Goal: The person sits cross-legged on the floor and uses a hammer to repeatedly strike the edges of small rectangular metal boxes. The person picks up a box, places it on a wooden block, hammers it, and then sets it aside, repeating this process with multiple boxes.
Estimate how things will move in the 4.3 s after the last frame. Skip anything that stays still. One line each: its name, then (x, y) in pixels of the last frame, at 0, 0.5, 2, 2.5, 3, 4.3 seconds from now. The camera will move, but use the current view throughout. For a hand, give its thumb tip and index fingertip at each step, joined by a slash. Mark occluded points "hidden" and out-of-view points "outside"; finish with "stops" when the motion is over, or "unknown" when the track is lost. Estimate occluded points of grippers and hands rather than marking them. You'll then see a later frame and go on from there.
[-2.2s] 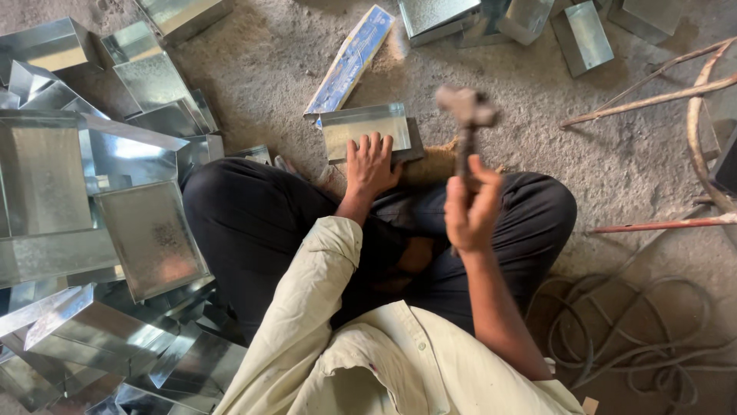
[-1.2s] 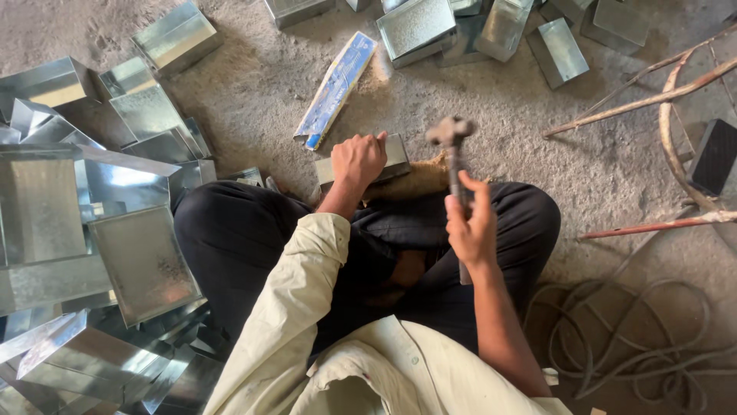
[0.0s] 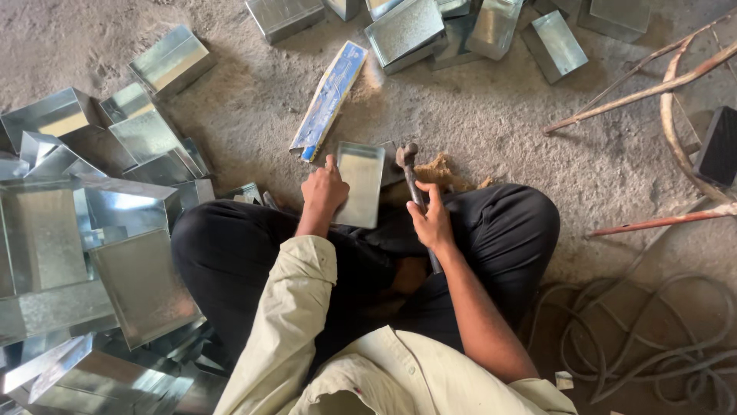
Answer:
ball-peen hammer: (417, 196) (422, 211) (407, 197) (398, 175) (413, 171) (398, 144)
small rectangular metal box: hidden hidden (343, 168) (341, 182) (348, 171) (389, 154)
left hand: (335, 181)/(329, 164) (389, 95)/(337, 10) (328, 153)/(336, 142) (342, 161)/(361, 146) (357, 158)/(370, 139) (368, 168)/(360, 146)
right hand: (410, 203)/(418, 185) (412, 219)/(423, 199) (406, 184)/(407, 190) (393, 184)/(407, 161) (406, 184)/(424, 152) (393, 177)/(412, 133)

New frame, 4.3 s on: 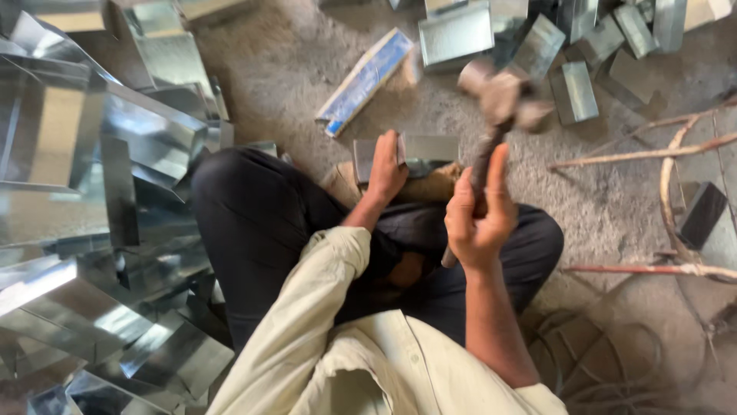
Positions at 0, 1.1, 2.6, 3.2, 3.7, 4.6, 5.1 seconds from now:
ball-peen hammer: (484, 156) (431, 175) (457, 187) (548, 222) (520, 205) (454, 216) (456, 216)
small rectangular metal box: (424, 156) (426, 156) (391, 134) (386, 160) (386, 153) (387, 155) (385, 167)
left hand: (398, 163)/(398, 141) (400, 161)/(398, 137) (409, 163)/(400, 154) (422, 147)/(396, 158) (418, 137)/(393, 152) (420, 142)/(398, 146) (396, 165)/(417, 152)
right hand: (465, 186)/(505, 150) (423, 188)/(428, 150) (452, 196)/(469, 171) (518, 238)/(562, 227) (502, 222)/(541, 200) (444, 219)/(464, 195) (444, 216)/(467, 195)

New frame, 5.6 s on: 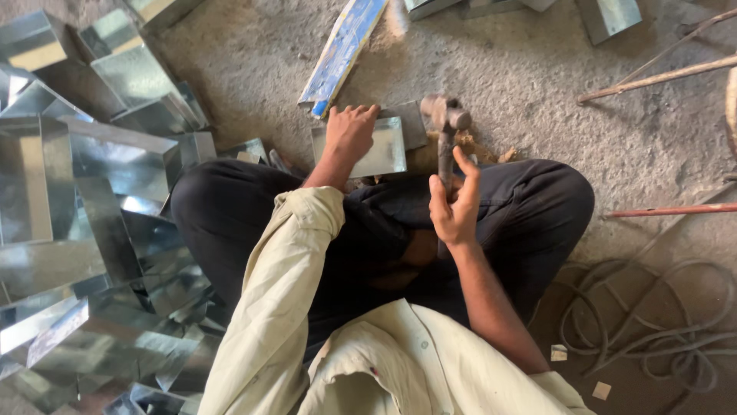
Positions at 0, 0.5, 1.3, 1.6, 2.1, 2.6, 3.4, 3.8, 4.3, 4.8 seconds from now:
ball-peen hammer: (446, 164) (460, 149) (468, 149) (410, 140) (439, 146) (456, 145) (436, 168) (451, 150) (500, 170) (453, 177)
small rectangular metal box: (360, 148) (361, 122) (408, 119) (408, 115) (378, 125) (360, 134) (355, 109) (362, 106) (362, 133) (365, 128)
left hand: (363, 131)/(375, 112) (380, 115)/(388, 97) (381, 131)/(377, 104) (386, 130)/(377, 103) (388, 119)/(390, 107) (373, 116)/(373, 110) (371, 104)/(373, 78) (395, 137)/(383, 120) (393, 106)/(378, 118) (390, 92)/(377, 110)
right hand: (434, 183)/(454, 152) (449, 174)/(470, 139) (452, 183)/(483, 141) (407, 154)/(411, 107) (432, 173)/(451, 123) (447, 146)/(459, 114) (426, 165)/(438, 137) (443, 171)/(458, 142) (490, 201)/(521, 165) (446, 191)/(459, 158)

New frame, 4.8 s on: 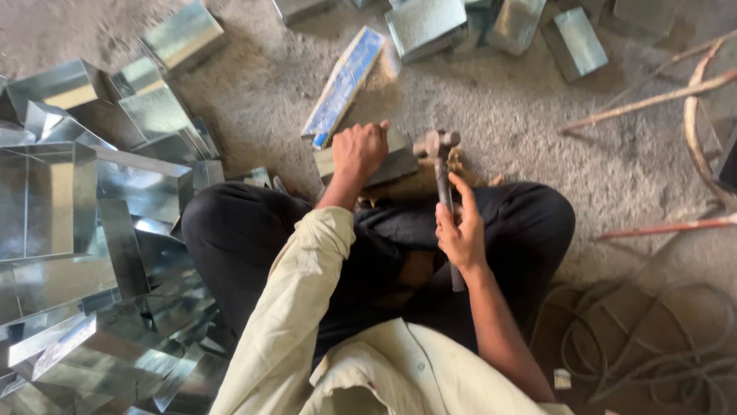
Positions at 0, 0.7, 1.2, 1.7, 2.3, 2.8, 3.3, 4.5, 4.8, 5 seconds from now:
ball-peen hammer: (444, 198) (480, 233) (413, 210) (447, 186) (425, 203) (423, 195) (418, 182) (414, 194) (416, 183) (420, 182)
small rectangular metal box: (363, 156) (395, 146) (399, 146) (352, 131) (360, 133) hidden hidden hidden hidden hidden
small rectangular metal box: (184, 38) (184, 38) (184, 38) (184, 38) (184, 38) (184, 38) (206, 27) (364, 168) (361, 174) (359, 176)
left hand: (386, 124)/(375, 140) (357, 140)/(370, 158) (361, 146)/(374, 161) (382, 144)/(380, 130) (346, 136)/(322, 120) (322, 13)/outside (235, 67)/(215, 40) (367, 157)/(364, 122) (364, 153)/(379, 136) (369, 151)/(380, 135)
right hand: (438, 211)/(449, 181) (456, 255)/(506, 236) (412, 220)/(417, 188) (436, 186)/(458, 158) (412, 197)/(429, 180) (410, 197)/(424, 177) (403, 185)/(421, 166) (405, 198)/(421, 170) (409, 193)/(421, 164) (411, 192)/(422, 162)

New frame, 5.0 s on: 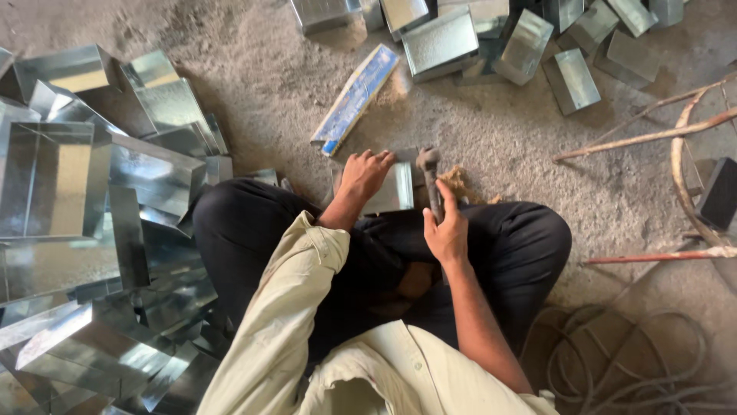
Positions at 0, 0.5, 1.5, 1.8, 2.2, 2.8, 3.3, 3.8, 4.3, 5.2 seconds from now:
ball-peen hammer: (434, 198) (463, 174) (444, 159) (429, 154) (417, 166) (458, 162) (446, 167) (439, 193) (450, 196) (487, 191)
small rectangular metal box: (375, 188) (386, 153) (391, 151) (382, 153) (380, 151) (369, 155) (377, 152) (381, 151) (381, 147) (379, 159)
left hand: (382, 164)/(393, 149) (397, 153)/(397, 145) (386, 158)/(382, 135) (389, 157)/(384, 134) (390, 157)/(384, 134) (386, 147)/(387, 138) (385, 144)/(387, 133) (402, 180)/(385, 166) (401, 173)/(385, 163) (395, 135)/(377, 152)
right hand: (424, 208)/(438, 178) (449, 190)/(474, 164) (427, 182)/(451, 145) (418, 177)/(435, 133) (408, 182)/(418, 143) (448, 178)/(469, 145) (441, 177)/(457, 145) (431, 198)/(449, 171) (440, 202)/(457, 173) (467, 204)/(494, 174)

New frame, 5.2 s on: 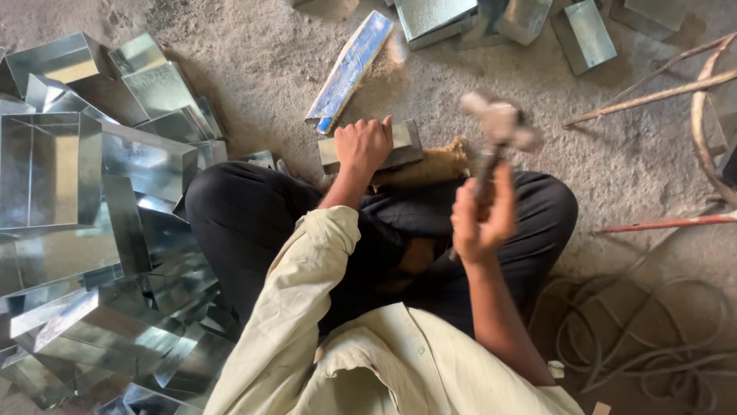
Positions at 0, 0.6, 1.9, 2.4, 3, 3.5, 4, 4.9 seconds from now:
ball-peen hammer: (485, 173) (442, 176) (422, 179) (454, 196) (438, 189) (425, 168) (455, 147) (428, 130)
small rectangular metal box: (367, 145) (362, 147) (401, 128) (352, 122) (361, 168) (362, 170) (369, 144) (407, 126)
left hand: (389, 116)/(372, 134) (388, 116)/(371, 139) (366, 123)/(377, 142) (380, 144)/(372, 132) (373, 140)/(384, 124) (370, 145)/(382, 126) (388, 139)/(391, 124) (381, 135)/(376, 115)
right hand: (464, 188)/(492, 156) (439, 182)/(453, 150) (414, 203)/(427, 169) (443, 198)/(461, 168) (428, 190)/(445, 163) (421, 177)/(432, 154) (447, 161)/(466, 131) (420, 165)/(437, 119)

